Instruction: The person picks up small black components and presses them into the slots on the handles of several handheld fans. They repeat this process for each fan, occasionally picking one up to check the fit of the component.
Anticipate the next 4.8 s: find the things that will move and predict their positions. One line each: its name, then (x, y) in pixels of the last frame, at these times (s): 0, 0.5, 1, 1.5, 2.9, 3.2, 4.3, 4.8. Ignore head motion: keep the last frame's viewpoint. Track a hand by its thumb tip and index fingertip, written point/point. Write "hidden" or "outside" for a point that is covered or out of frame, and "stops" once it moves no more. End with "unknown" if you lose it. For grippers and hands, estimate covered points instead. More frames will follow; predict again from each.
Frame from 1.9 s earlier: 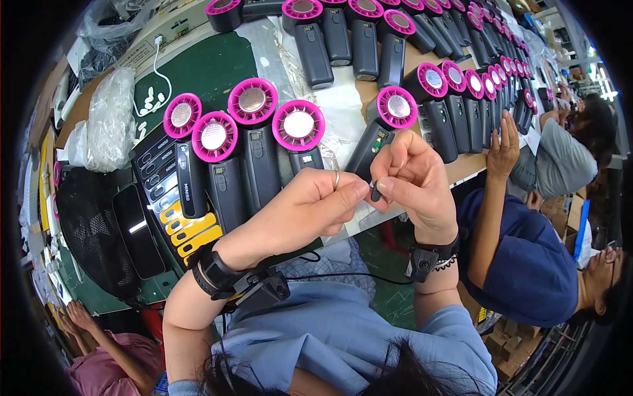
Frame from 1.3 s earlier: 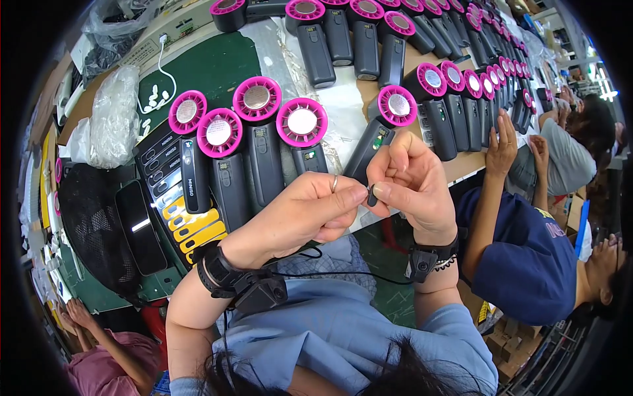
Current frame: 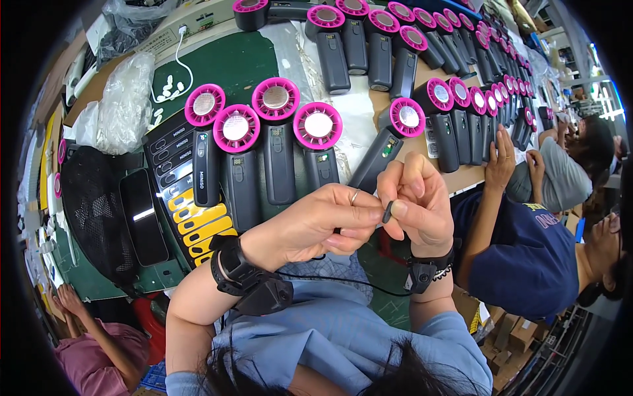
black handheld fan with pink head: (392, 141) (392, 141) (392, 141) (392, 141) (392, 141) (392, 141) (357, 146) (364, 151)
small black oval component: (388, 211) (382, 204) (385, 193) (389, 148) (382, 148) (383, 146) (352, 153) (357, 155)
left hand: (380, 202)/(390, 234) (382, 212)/(383, 235) (375, 204)/(378, 204) (348, 197)/(353, 171) (343, 183)/(375, 146) (339, 183)/(374, 145) (319, 213)/(339, 174) (326, 206)/(343, 170)
right hand: (395, 205)/(418, 187) (391, 206)/(387, 187) (396, 191)/(394, 182) (393, 153)/(392, 148) (389, 160)/(389, 144) (391, 155)/(388, 143) (437, 147)/(457, 135) (423, 150)/(445, 143)

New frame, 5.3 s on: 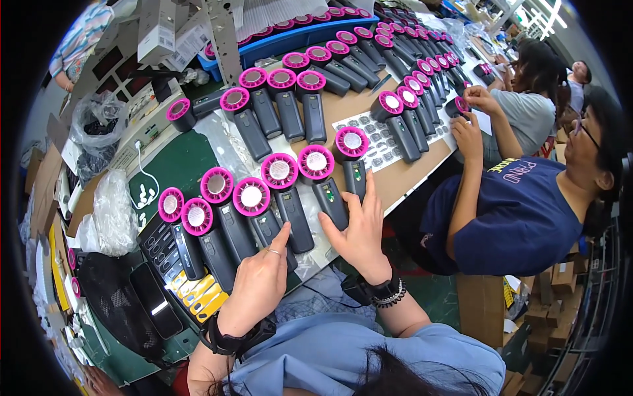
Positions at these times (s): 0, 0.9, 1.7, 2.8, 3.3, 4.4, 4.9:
black handheld fan with pink head: (325, 188) (313, 192) stops
black handheld fan with pink head: (354, 168) (341, 175) stops
small black oval component: hidden hidden hidden (315, 252) (305, 247) (324, 193) (320, 196)
left hand: (283, 255)/(287, 224) (265, 236)/(279, 215) (281, 256)/(294, 277) (304, 259)/(312, 266) (301, 253)/(304, 258) (303, 254)/(315, 213) (303, 253)/(315, 212)
right hand: (326, 217)/(345, 195) (280, 263)/(272, 248) (301, 280)/(295, 269) (335, 234)/(314, 235) (314, 246)/(306, 238) (329, 194)/(328, 191) (328, 196)/(325, 189)

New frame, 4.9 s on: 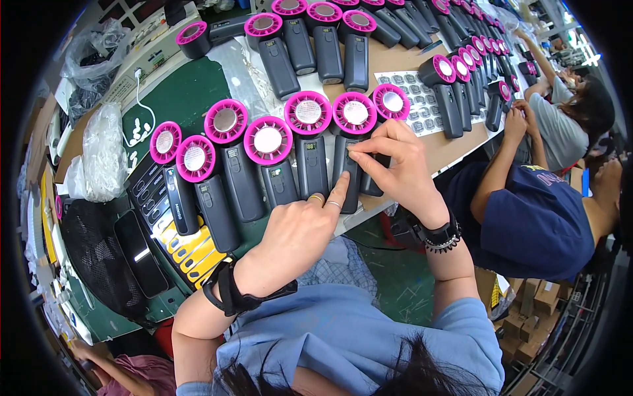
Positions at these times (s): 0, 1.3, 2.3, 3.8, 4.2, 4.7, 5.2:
small black oval component: hidden hidden hidden (363, 195) (369, 200) (397, 187) (383, 138)
left hand: (318, 217)/(340, 171) (313, 197)/(339, 157) (329, 151)/(362, 171) (355, 211)/(355, 216) (355, 209)/(355, 215) (367, 201)/(375, 191) (342, 195)/(375, 152)
right hand: (359, 155)/(357, 146) (360, 164)/(353, 148) (341, 209)/(341, 201) (376, 195)/(367, 182) (375, 209)/(366, 194) (395, 185)/(388, 172) (391, 141)/(388, 133)

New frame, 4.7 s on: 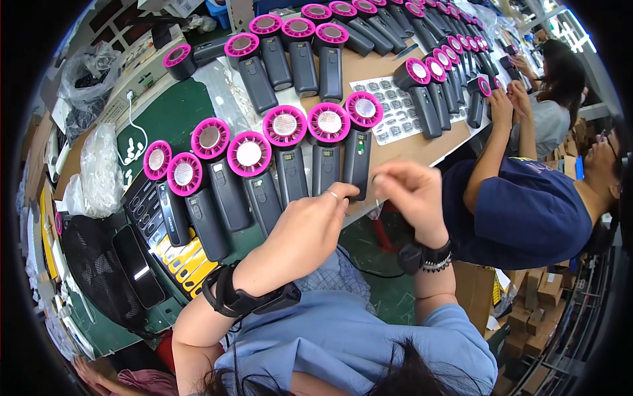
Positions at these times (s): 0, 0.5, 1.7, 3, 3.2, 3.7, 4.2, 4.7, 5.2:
small black oval component: (377, 190) (363, 144) (359, 146) stops
left hand: (345, 205)/(354, 195) (325, 202)/(354, 159) (328, 187)/(349, 150) (325, 187)/(351, 152) (304, 214)/(336, 174) (255, 245)/(274, 207) (245, 247)/(261, 208) (170, 238)/(179, 240) (157, 229)/(182, 203)
right hand: (374, 189)/(366, 176) (369, 147)/(367, 139) (366, 150)/(362, 138) (375, 159)/(373, 140) (374, 162)/(389, 133) (344, 169)/(373, 129) (338, 161)/(362, 122) (327, 190)/(339, 135) (199, 282)/(177, 273)

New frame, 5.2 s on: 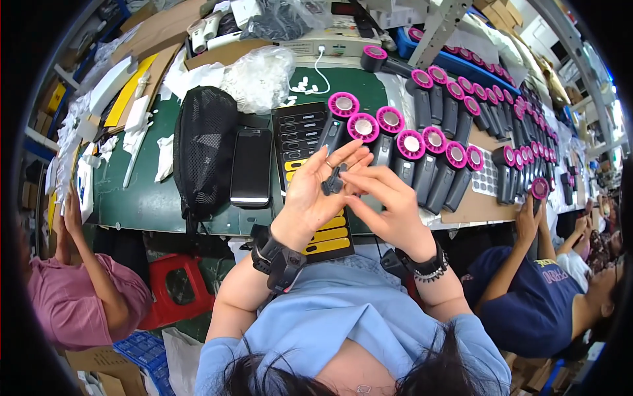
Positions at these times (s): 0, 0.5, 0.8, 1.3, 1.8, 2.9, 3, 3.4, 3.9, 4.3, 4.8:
black handheld fan with pink head: (388, 63) (388, 63) (388, 63) (388, 63) (388, 63) (357, 84) (355, 85) (352, 78) stops
small black oval component: hidden hidden (417, 178) (421, 169) hidden hidden hidden (352, 99) (353, 95) (370, 58) (355, 81)
handful of small black components: (333, 182) (357, 190) hidden hidden hidden hidden hidden hidden hidden hidden hidden
left hand: (323, 146)/(359, 143) (358, 155)/(385, 158) (390, 169)/(398, 186) (414, 169)/(409, 192) (373, 166)/(362, 188) (324, 135)/(316, 156) (316, 126)/(313, 148) (348, 108)/(362, 128) (348, 107)/(364, 123) (354, 97)/(358, 97) (339, 96)/(345, 92)
right hand: (351, 197)/(346, 178) (373, 194)/(374, 184) (418, 183)/(418, 175) (419, 180)/(415, 171) (403, 57)/(400, 42) (346, 88)/(370, 91) (349, 89)/(374, 95) (373, 69)/(360, 76) (362, 94)/(350, 100) (375, 60)/(372, 61) (358, 81)/(359, 81)

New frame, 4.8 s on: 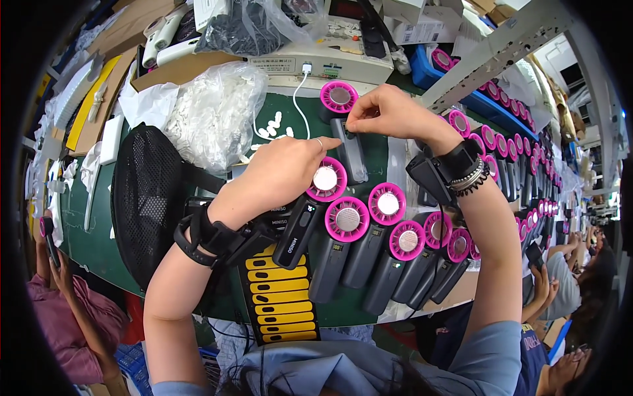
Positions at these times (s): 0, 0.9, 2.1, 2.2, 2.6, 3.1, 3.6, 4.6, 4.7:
small black oval component: hidden hidden hidden hidden hidden (336, 229) (384, 302) (409, 304) (421, 308)
left hand: (323, 154)/(333, 143) (308, 156)/(338, 132) unknown
right hand: (353, 127)/(355, 124) (354, 132)/(348, 125) (345, 125)/(357, 126) (345, 125)/(358, 126) (399, 94)/(398, 96) (353, 241)/(354, 218) (389, 305)/(396, 312) (410, 309)/(413, 301) (423, 310)/(425, 304)

